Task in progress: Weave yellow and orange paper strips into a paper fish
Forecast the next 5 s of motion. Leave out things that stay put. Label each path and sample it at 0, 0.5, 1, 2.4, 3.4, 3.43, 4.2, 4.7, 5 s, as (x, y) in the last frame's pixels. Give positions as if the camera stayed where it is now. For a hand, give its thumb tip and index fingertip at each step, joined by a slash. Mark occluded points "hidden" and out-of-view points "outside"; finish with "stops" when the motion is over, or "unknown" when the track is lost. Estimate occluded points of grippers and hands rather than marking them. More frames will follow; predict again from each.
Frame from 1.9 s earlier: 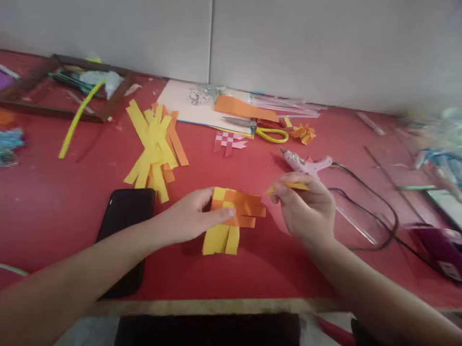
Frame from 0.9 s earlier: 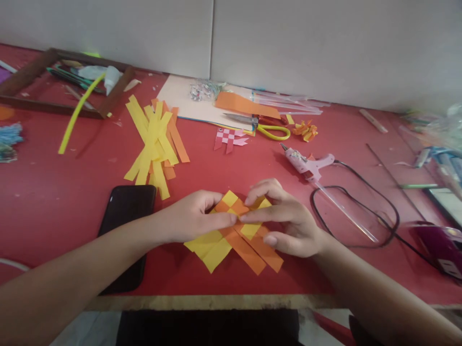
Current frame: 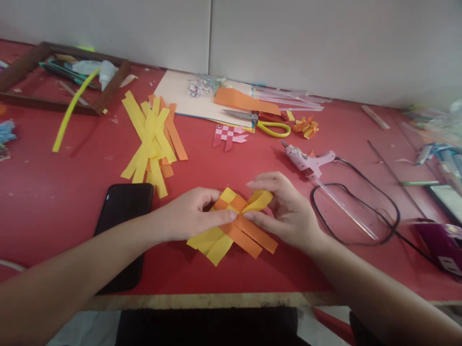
yellow and orange woven paper piece: (231, 226) (231, 224) (231, 225) (236, 216) (234, 214) (234, 214) (231, 217) stops
left hand: (243, 214)/(234, 221) (239, 216)/(232, 218) (242, 215)/(236, 219) (239, 230)/(242, 209) (241, 219)/(241, 206) (241, 220)/(241, 206) (236, 207)/(243, 201) stops
right hand: (245, 212)/(246, 188) (265, 210)/(240, 187) (259, 215)/(247, 204) (258, 213)/(253, 208) (258, 208)/(246, 205) (260, 207)/(246, 204) (257, 208)/(251, 215) (258, 206)/(253, 215) (258, 212)/(257, 217)

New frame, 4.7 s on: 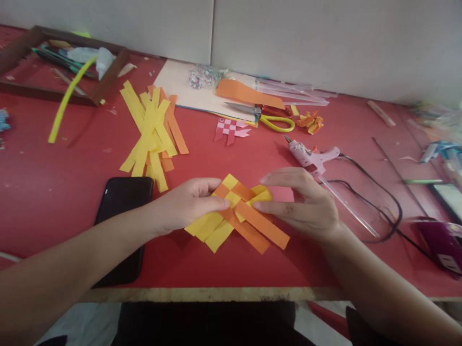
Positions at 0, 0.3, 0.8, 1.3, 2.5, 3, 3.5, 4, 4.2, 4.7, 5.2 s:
yellow and orange woven paper piece: (233, 212) (233, 212) (232, 209) (223, 179) (231, 188) (237, 198) (237, 200) stops
folded yellow paper strip: (259, 196) (258, 199) (244, 198) (228, 170) (242, 178) (243, 184) (242, 187) (240, 191) (245, 195) (240, 199) (243, 199)
left hand: (239, 202)/(246, 198) (240, 200)/(244, 197) (243, 202)/(239, 197) (228, 174)/(225, 171) (241, 198)/(237, 175) (241, 211)/(239, 190) (242, 212)/(240, 194) (246, 217)/(240, 200) (246, 217)/(239, 203) (248, 214)/(242, 201) (241, 187)/(235, 203)
right hand: (260, 202)/(255, 211) (259, 207)/(260, 213) (274, 201)/(257, 191) (260, 211)/(257, 206) (246, 207)/(261, 224) (255, 198)/(251, 206) (257, 204)/(258, 191) (251, 201)/(251, 198) (249, 202)/(253, 204) (248, 206)/(246, 207) (248, 201)/(245, 200)

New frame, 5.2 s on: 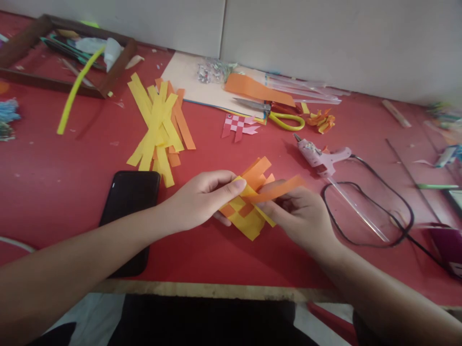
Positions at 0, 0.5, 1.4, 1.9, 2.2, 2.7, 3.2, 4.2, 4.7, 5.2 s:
yellow and orange woven paper piece: (248, 200) (246, 194) (247, 190) (246, 190) (240, 197) (240, 194) (243, 192) (245, 209) (245, 209) (242, 200)
folded yellow paper strip: (252, 197) (252, 196) (259, 201) (257, 197) (261, 203) (259, 203) (259, 199) (261, 219) (260, 219) (252, 206)
left hand: (251, 185)/(243, 201) (250, 190)/(242, 195) (251, 199)/(243, 196) (253, 197)/(250, 193) (253, 212)/(250, 192) (250, 211)/(249, 195) (250, 204)/(250, 187) (254, 218)/(256, 199) (253, 216)/(255, 198) (250, 209)/(250, 187)
right hand: (256, 199)/(253, 199) (256, 196)/(263, 199) (258, 205)/(265, 201) (255, 198)/(260, 202) (255, 202)/(263, 208) (254, 203)/(262, 206) (257, 199)/(267, 193) (256, 199)/(256, 201) (252, 201)/(247, 195) (250, 206)/(257, 206)

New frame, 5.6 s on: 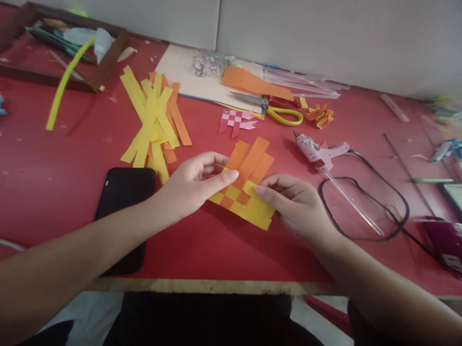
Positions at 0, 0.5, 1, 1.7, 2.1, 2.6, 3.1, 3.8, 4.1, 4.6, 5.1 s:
yellow and orange woven paper piece: (243, 187) (240, 193) (237, 191) (227, 186) (234, 183) stops
folded yellow paper strip: (253, 192) (247, 196) (245, 191) (244, 186) (248, 181) (243, 180) (239, 182) (249, 183) (247, 180) (227, 181) (233, 184)
left hand: (240, 173)/(234, 169) (245, 186)/(238, 168) unknown
right hand: (254, 188)/(257, 193) (250, 193)/(250, 197) (248, 190)/(246, 192) (252, 185)/(255, 175) (257, 181)/(260, 168) (256, 181)/(253, 179) (245, 184)/(238, 176) (242, 184)/(249, 187) (249, 185)/(250, 187) (253, 202)/(234, 190) (238, 184)/(238, 186)

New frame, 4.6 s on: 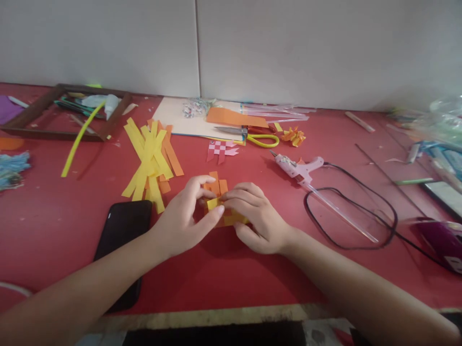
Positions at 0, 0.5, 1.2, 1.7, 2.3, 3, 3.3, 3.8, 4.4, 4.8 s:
yellow and orange woven paper piece: (220, 203) (220, 205) (218, 210) stops
folded yellow paper strip: (215, 204) (221, 207) (222, 210) (220, 210) (218, 208) (224, 209) (223, 209) (223, 208) (226, 210) (227, 210)
left hand: (218, 209)/(214, 186) (216, 206)/(215, 191) (217, 210)/(217, 196) (216, 210)/(216, 200) (215, 194)/(217, 200) (212, 217)/(214, 204) (215, 218)/(214, 204) (214, 218)/(212, 211) (216, 219)/(206, 214) (216, 219)/(205, 212)
right hand: (240, 222)/(222, 212) (225, 206)/(226, 208) (228, 210)/(225, 213) (230, 207)/(226, 209) (252, 177)/(255, 185) (238, 208)/(225, 205) (231, 209)/(225, 206) (237, 204)/(222, 209) (236, 208)/(240, 208) (236, 209)/(238, 211)

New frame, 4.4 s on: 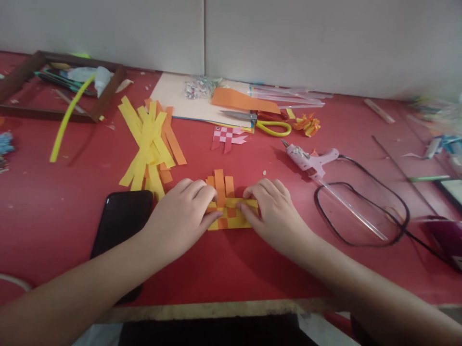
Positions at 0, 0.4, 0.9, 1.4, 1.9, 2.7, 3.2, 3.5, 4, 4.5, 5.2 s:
left hand: (222, 212)/(210, 207) (221, 212)/(210, 205) (221, 211)/(207, 203) (219, 211)/(211, 212) (219, 212)/(211, 205) (221, 219)/(213, 214) (222, 221)/(215, 213) (224, 221)/(216, 213) (223, 221)/(213, 214) (224, 218)/(213, 213) (226, 218)/(227, 216)
right hand: (242, 201)/(247, 201) (242, 202)/(244, 204) (244, 199)/(239, 195) (242, 199)/(241, 199) (244, 197)/(242, 198) (249, 202)/(248, 206) (249, 214)/(248, 217) (249, 215)/(250, 220) (251, 212)/(249, 210) (250, 211)/(253, 210) (247, 204)/(253, 208)

